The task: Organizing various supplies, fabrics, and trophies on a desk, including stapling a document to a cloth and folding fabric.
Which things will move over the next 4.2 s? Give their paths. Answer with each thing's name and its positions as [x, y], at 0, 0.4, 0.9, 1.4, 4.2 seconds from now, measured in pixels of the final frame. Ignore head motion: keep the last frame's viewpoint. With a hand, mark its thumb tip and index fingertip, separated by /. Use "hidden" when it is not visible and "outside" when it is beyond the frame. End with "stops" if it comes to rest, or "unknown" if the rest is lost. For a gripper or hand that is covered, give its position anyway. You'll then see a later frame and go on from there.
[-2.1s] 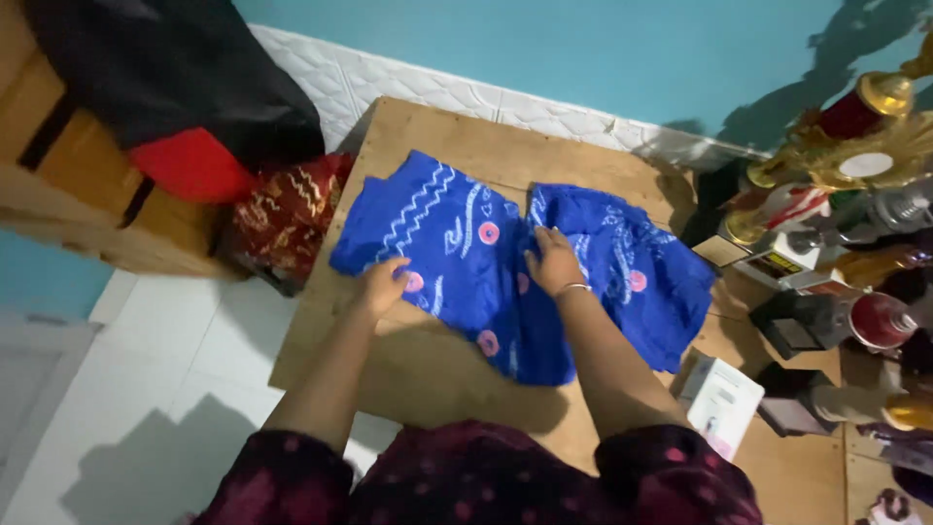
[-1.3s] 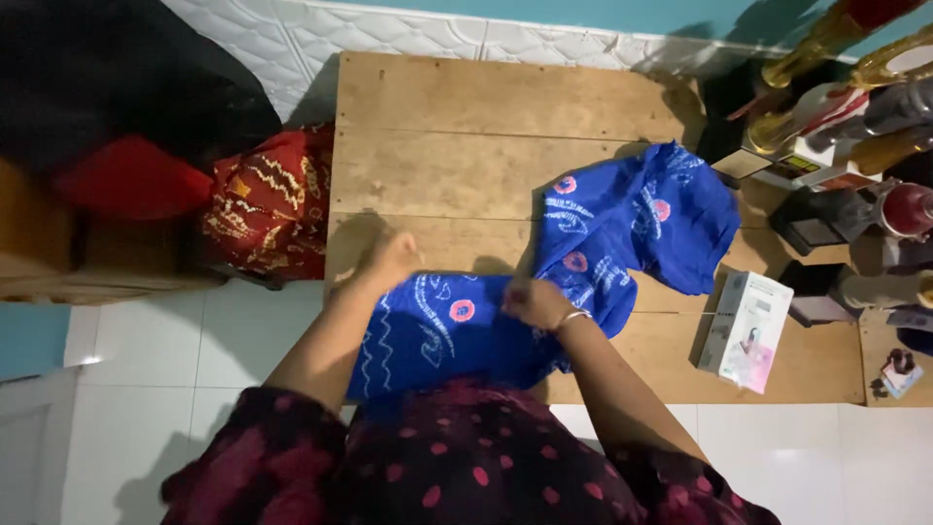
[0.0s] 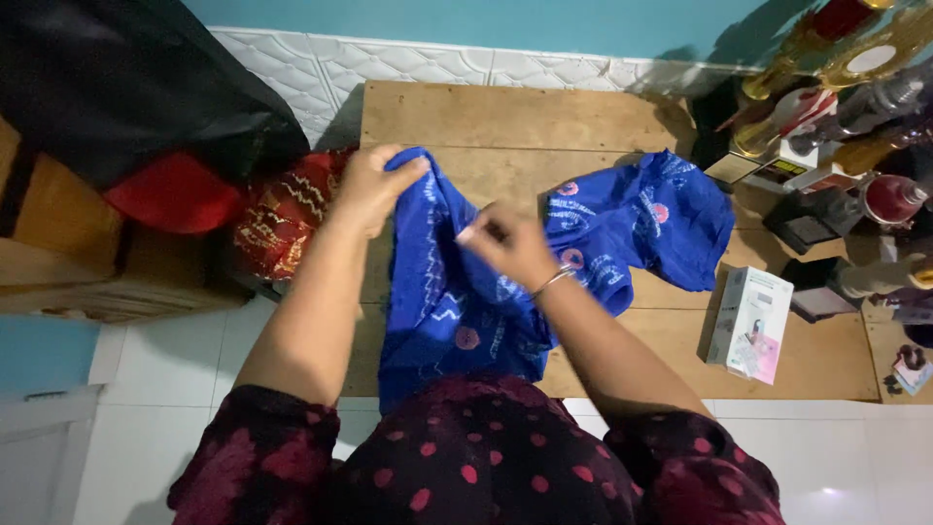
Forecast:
blue patterned cloth: [518, 284] [521, 283] [575, 245] [526, 251] [523, 17]
left hand: [424, 165]/[423, 157] [448, 172]/[452, 159] [496, 323]/[505, 309] [365, 184]/[361, 195] [256, 127]/[241, 126]
right hand: [462, 239]/[478, 233] [477, 211]/[471, 215] [686, 124]/[677, 121] [621, 208]/[658, 201] [812, 68]/[823, 44]

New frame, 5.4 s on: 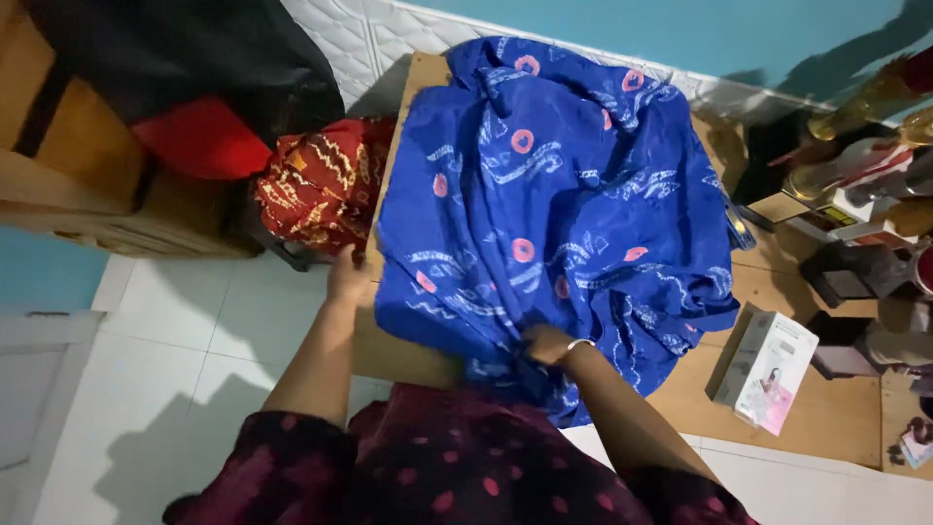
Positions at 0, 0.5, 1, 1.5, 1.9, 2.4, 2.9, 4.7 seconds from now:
blue patterned cloth: [554, 226] [537, 219] [553, 225] [545, 225] [555, 228] [560, 229] [539, 184] [650, 338]
left hand: [380, 259]/[360, 248] [389, 306]/[353, 289] [549, 339]/[544, 336] [535, 401]/[549, 382] [530, 374]/[547, 342] [465, 197]/[462, 186] outside [532, 209]/[561, 196]
right hand: [523, 353]/[518, 340] [517, 304]/[524, 304] [600, 273]/[561, 276] [582, 321]/[582, 309] [584, 314]/[576, 304] [522, 359]/[539, 296] [643, 287]/[649, 276] outside

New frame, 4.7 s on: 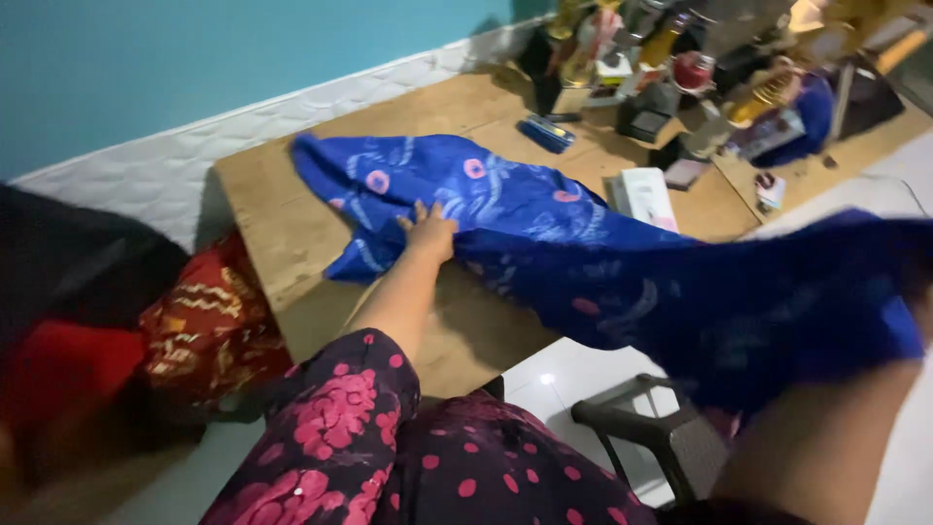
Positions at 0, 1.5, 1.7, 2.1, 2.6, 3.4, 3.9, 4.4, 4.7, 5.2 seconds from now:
blue patterned cloth: [598, 270] [647, 159] [445, 192] [441, 185] [439, 189] [440, 188] [454, 190] [466, 205] [464, 203] [432, 221]
left hand: [445, 246]/[456, 220] [442, 286]/[441, 276] [310, 209]/[331, 209] [317, 302]/[354, 290] [393, 278]/[411, 291] [274, 264]/[283, 251] [327, 150]/[315, 133] [446, 113]/[441, 116] [361, 191]/[337, 194] [284, 363]/[269, 361]

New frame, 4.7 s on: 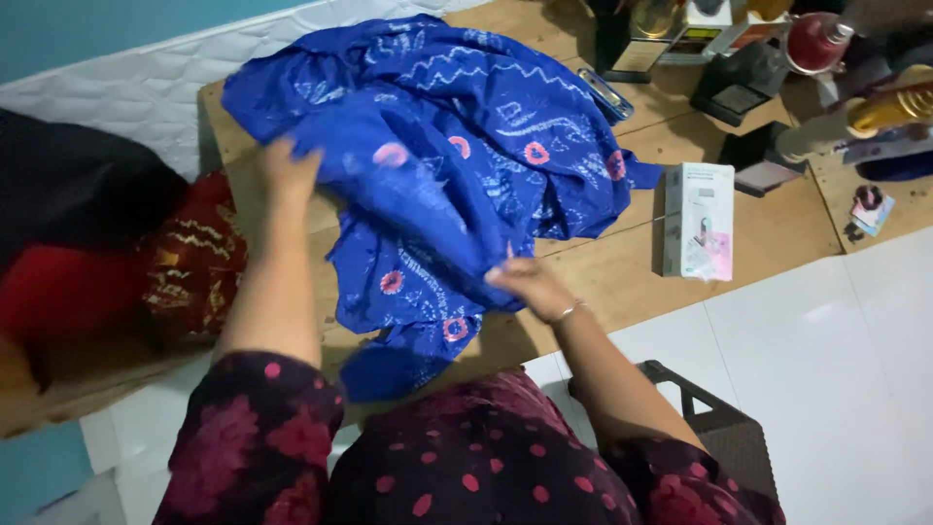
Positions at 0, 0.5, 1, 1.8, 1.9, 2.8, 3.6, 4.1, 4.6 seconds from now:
blue patterned cloth: [445, 175] [421, 183] [426, 172] [437, 147] [439, 159] [459, 187] [458, 212] [445, 200] [429, 203]
left hand: [330, 144]/[309, 142] [256, 298]/[243, 294] [355, 264]/[355, 244] [41, 219]/[39, 200] [46, 214]/[53, 202] [383, 313]/[391, 296] [270, 430]/[259, 432] [261, 245]/[250, 228] [262, 203]/[248, 169]
right hand: [498, 281]/[493, 279] [449, 328]/[431, 314] [427, 306]/[442, 270] [816, 49]/[883, 27] [677, 80]/[750, 31] [568, 182]/[579, 177] [460, 277]/[469, 275] [394, 235]/[406, 231] [321, 269]/[343, 247]

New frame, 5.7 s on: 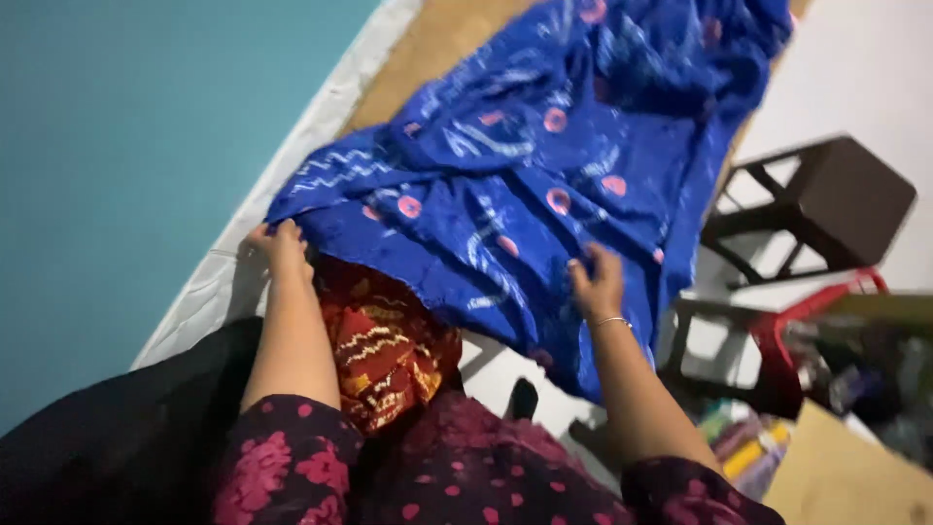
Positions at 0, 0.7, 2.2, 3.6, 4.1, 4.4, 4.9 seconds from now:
blue patterned cloth: [547, 168] [529, 195] [526, 190] [569, 126] [566, 125] [522, 133] [502, 127]
left hand: [280, 221]/[261, 220] [316, 205]/[282, 188] [313, 124]/[299, 112] [307, 140]/[327, 154] [326, 140]/[307, 136] [339, 95]/[314, 64] [349, 59]/outside
right hand: [569, 266]/[589, 247] [692, 308]/[727, 308] [686, 240]/[694, 249] [686, 222]/[693, 229] [705, 212]/[733, 205] [660, 232]/[663, 242] [671, 253]/[683, 259]

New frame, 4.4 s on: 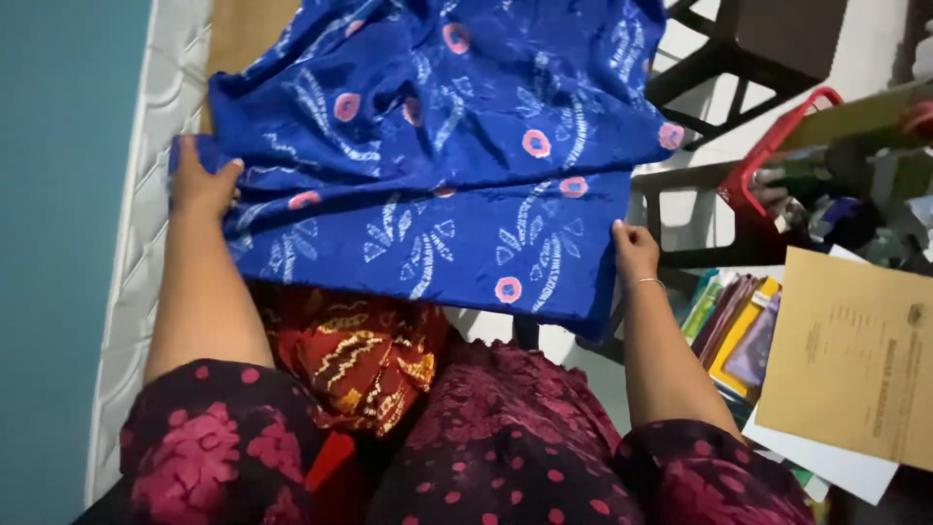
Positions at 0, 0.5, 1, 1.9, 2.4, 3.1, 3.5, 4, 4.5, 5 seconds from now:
blue patterned cloth: [445, 153] [422, 150] [431, 131] [440, 56] [441, 41] [432, 49] [431, 40] [430, 34] [402, 23] [394, 17]
left hand: [226, 160]/[186, 133] [224, 119]/[147, 63] [357, 232]/[317, 211] [370, 186]/[316, 199] [369, 173]/[324, 186] [355, 252]/[357, 261] [343, 259]/[330, 273] [253, 232]/[239, 254] [200, 214]/[205, 213] [206, 188]/[190, 192]
right hand: [616, 222]/[621, 230] [630, 245]/[644, 248] [556, 152]/[561, 128] outside outside [354, 20]/[331, 5] outside [340, 5]/outside outside outside

